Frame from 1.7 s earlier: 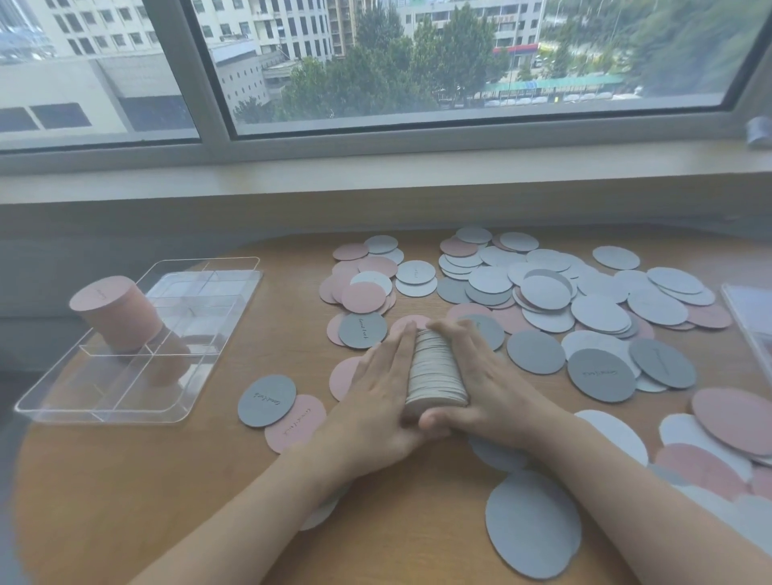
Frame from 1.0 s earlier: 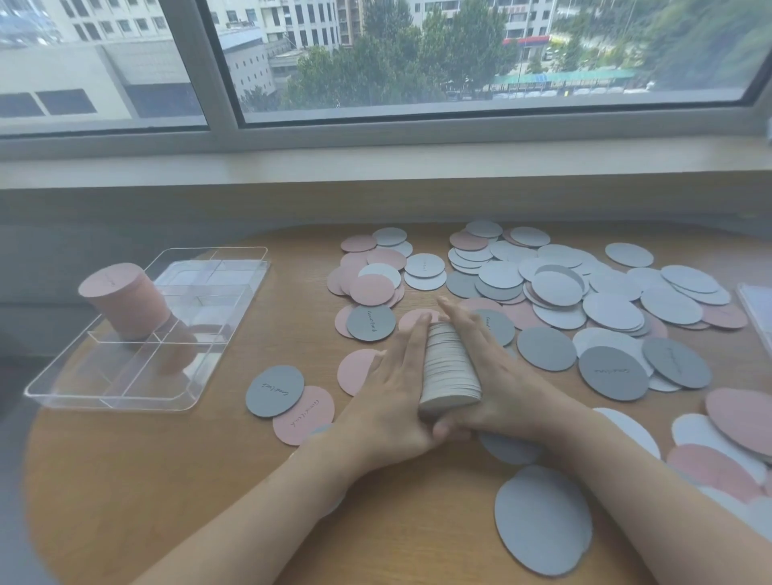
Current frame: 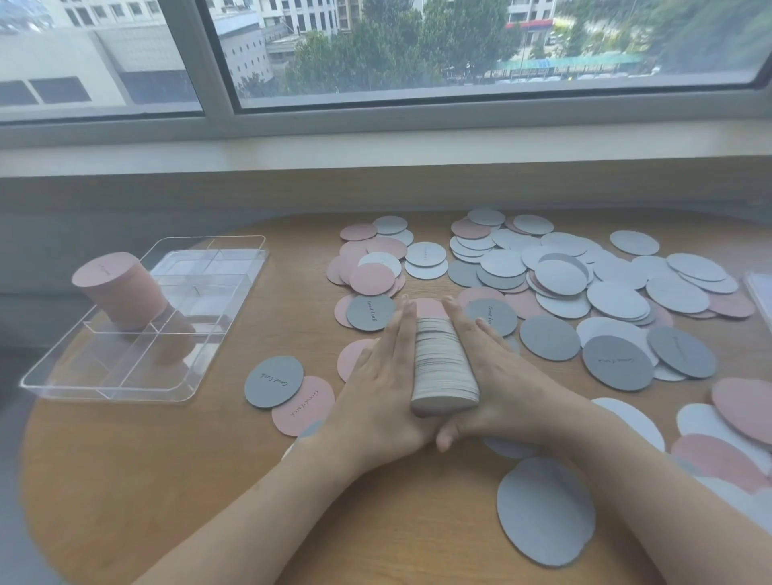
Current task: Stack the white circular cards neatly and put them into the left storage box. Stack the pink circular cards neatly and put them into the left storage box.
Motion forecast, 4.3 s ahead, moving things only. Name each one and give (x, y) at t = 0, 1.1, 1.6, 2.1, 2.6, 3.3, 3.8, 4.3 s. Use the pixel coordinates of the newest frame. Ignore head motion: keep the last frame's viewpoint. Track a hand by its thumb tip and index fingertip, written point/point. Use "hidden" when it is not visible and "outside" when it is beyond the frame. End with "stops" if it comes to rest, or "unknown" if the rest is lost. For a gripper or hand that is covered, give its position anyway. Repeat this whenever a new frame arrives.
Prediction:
stack of white circular cards: (443, 367) (442, 367) (442, 366) (440, 369) (435, 367) (204, 243) (154, 217) (160, 247)
left hand: (469, 418)/(413, 297) (463, 423)/(446, 310) (466, 417)/(429, 302) (457, 435)/(437, 317) (423, 411)/(408, 323) (176, 235)/(180, 235) (123, 201)/(138, 223) (139, 229)/(150, 245)
right hand: (425, 447)/(444, 292) (425, 437)/(436, 295) (434, 429)/(442, 291) (450, 407)/(436, 317) (456, 408)/(440, 317) (212, 228)/(209, 235) (152, 195)/(170, 218) (164, 225)/(186, 245)

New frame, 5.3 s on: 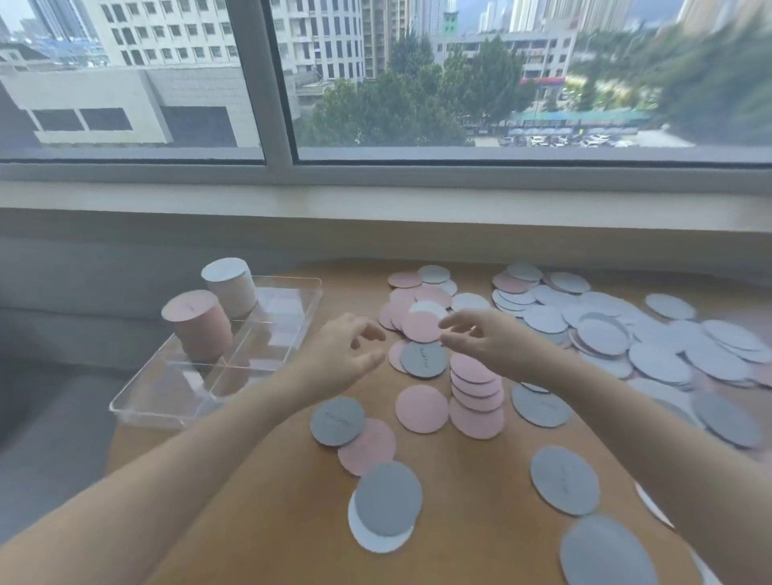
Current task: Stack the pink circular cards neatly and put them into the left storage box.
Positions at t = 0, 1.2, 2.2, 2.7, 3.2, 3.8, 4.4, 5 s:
stack of pink circular cards: (476, 392) (517, 374) (523, 388) (527, 388) (527, 388) (535, 376) (529, 380) (518, 384)
pink circular card: (421, 409) (459, 393) hidden hidden hidden hidden hidden hidden
small bunch of pink circular cards: (422, 326) (422, 326) (422, 326) (437, 327) (419, 316) (468, 338) hidden hidden
pink circular card: (397, 355) (397, 355) (397, 355) (397, 355) (397, 355) (397, 355) (397, 355) (437, 344)
white circular card: (428, 310) (428, 310) (428, 310) (441, 311) (444, 307) (454, 323) (470, 350) (470, 350)
left hand: (383, 350)/(384, 340) (446, 379)/(450, 383) (450, 331)/(432, 308) (448, 326)/(436, 320) (408, 305)/(418, 298) (448, 328)/(462, 312) (513, 378)/(509, 339) (435, 348)/(438, 349)
right hand: (441, 334)/(437, 328) (523, 367)/(512, 363) (517, 394)/(509, 368) (518, 397)/(511, 372) (518, 396)/(512, 372) (526, 384)/(519, 365) (511, 393)/(501, 353) (520, 395)/(511, 373)

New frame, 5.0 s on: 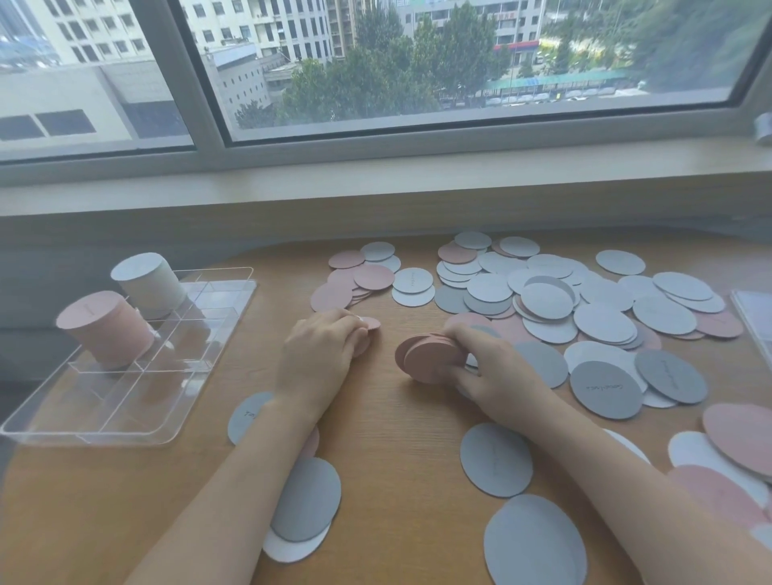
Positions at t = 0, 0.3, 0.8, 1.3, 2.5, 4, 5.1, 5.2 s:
pink circular card: (365, 324) (393, 342) hidden hidden hidden hidden hidden hidden
bunch of pink circular cards: (339, 291) (339, 291) (339, 291) (339, 291) (358, 280) (382, 341) (352, 338) (344, 335)
left hand: (359, 329)/(364, 329) (378, 332)/(390, 336) (370, 346)/(366, 333) (348, 319)/(346, 328) (362, 295)/(347, 283) (374, 344)/(388, 332) (349, 340)/(352, 320) (344, 335)/(345, 321)
right hand: (446, 369)/(434, 347) (441, 370)/(422, 331) (438, 370)/(436, 356) (437, 372)/(434, 355) (433, 373)/(427, 353) (428, 373)/(424, 350) (437, 371)/(429, 348) (441, 371)/(430, 347)

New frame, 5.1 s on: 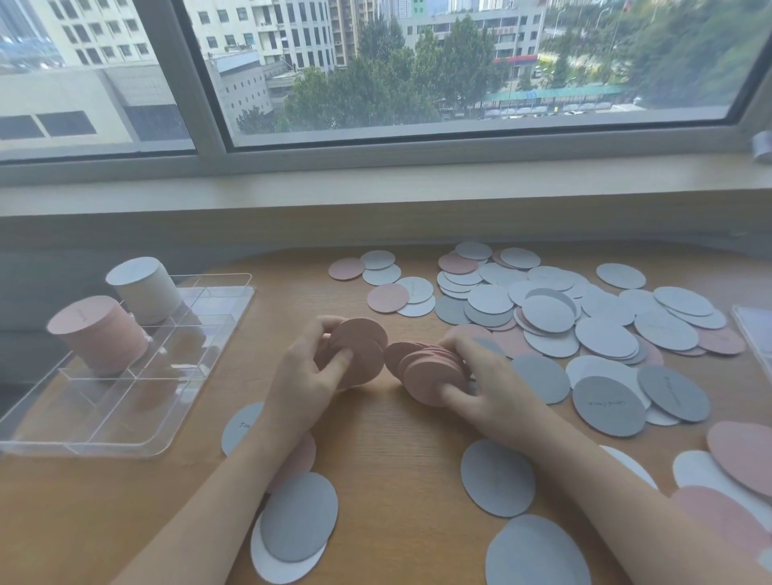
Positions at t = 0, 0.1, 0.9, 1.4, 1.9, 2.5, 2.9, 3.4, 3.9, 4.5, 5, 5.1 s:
stack of pink circular cards: (428, 374) (430, 373) (429, 374) (418, 362) (416, 370) (405, 370) (407, 371) (412, 370) (430, 371) (433, 365) (424, 379) (424, 380)
bunch of pink circular cards: (353, 351) (345, 348) (376, 355) hidden hidden hidden hidden hidden hidden hidden hidden hidden
pink circular card: (387, 298) (387, 298) (387, 298) (387, 298) (387, 298) (387, 298) (387, 298) (387, 298) (387, 298) (409, 343) hidden hidden
pink circular card: (466, 333) (466, 333) (466, 333) (466, 333) (466, 333) (466, 333) (464, 341) (421, 345) hidden hidden hidden hidden
pink circular card with handwriting: (298, 458) (298, 458) (298, 458) (298, 458) (298, 458) (298, 458) (298, 458) (298, 458) (298, 458) (298, 458) (298, 458) (271, 481)
left hand: (348, 350)/(352, 331) (344, 345)/(345, 331) (359, 350)/(381, 332) (436, 366)/(409, 310) (429, 384)/(399, 323) (402, 383)/(399, 360) (406, 382)/(403, 356) (405, 384)/(402, 328) (373, 319)/(379, 302) (383, 325)/(393, 332) (290, 440)/(329, 419) (277, 470)/(322, 432)
right hand: (438, 385)/(430, 361) (441, 384)/(431, 360) (446, 383)/(427, 351) (420, 383)/(416, 322) (412, 392)/(416, 325) (467, 362)/(465, 345) (459, 349)/(474, 346) (431, 360)/(422, 338) (436, 385)/(429, 344) (445, 377)/(428, 320) (435, 395)/(422, 351) (435, 395)/(421, 353)

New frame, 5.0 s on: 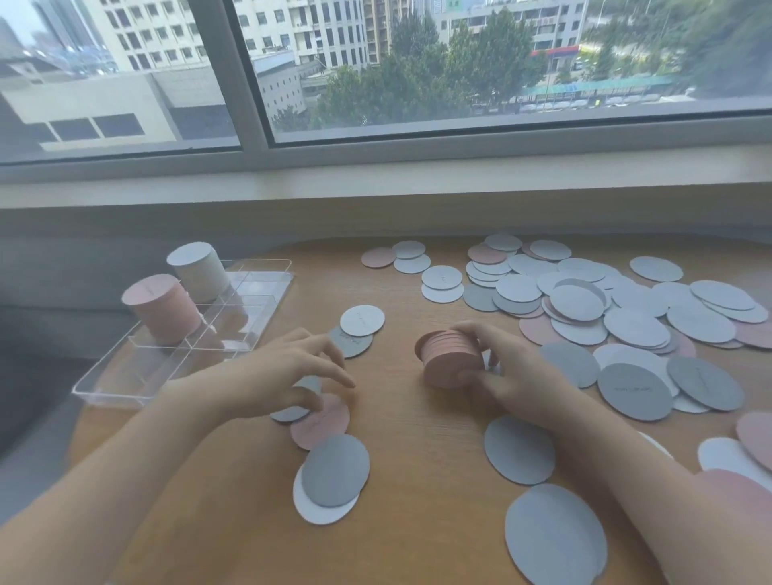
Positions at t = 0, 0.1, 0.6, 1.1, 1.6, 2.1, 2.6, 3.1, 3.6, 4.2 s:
pink circular card with handwriting: (320, 421) (318, 422) (379, 373) hidden hidden hidden hidden hidden hidden hidden
pink circular card: (540, 329) (540, 329) (540, 329) (540, 329) (536, 327) (530, 329) (533, 330) (480, 332) (458, 336) hidden
left hand: (325, 407)/(361, 390) (314, 432)/(354, 401) (367, 363)/(362, 353) (435, 364)/(435, 304) (440, 376)/(439, 331) (437, 374)/(439, 334) (439, 374)/(438, 330) (435, 375)/(440, 328) (441, 378)/(442, 326) (444, 382)/(447, 345)
right hand: (460, 374)/(448, 332) (460, 374)/(448, 334) (453, 374)/(447, 327) (448, 369)/(450, 306) (526, 323)/(541, 310) (529, 320)/(546, 335) (533, 322)/(549, 335) (504, 315)/(502, 327) (474, 341)/(468, 341) (587, 304)/(577, 301)

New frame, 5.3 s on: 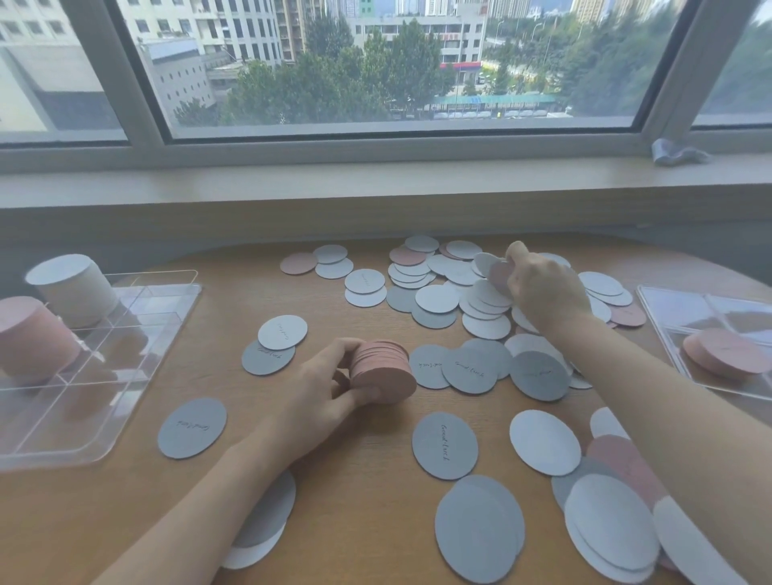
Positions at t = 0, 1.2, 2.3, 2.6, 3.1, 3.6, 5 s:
stack of pink circular cards: (382, 372) (363, 352) (375, 349) (379, 344) (383, 347) (375, 346) (366, 343)
pink circular card: (298, 263) (298, 263) (302, 257) (320, 314) (344, 372) (372, 354) hidden
left hand: (377, 390)/(374, 352) (356, 370)/(335, 309) (292, 254)/(293, 258) (297, 294)/(311, 301) (325, 363)/(335, 359) (366, 362)/(355, 315) (353, 361)/(351, 308)
right hand: (526, 271)/(522, 268) (353, 373)/(360, 309) (369, 368)/(372, 315) (368, 365)/(380, 306) (374, 365)/(389, 311) (368, 360)/(377, 301) (400, 268)/(403, 260)

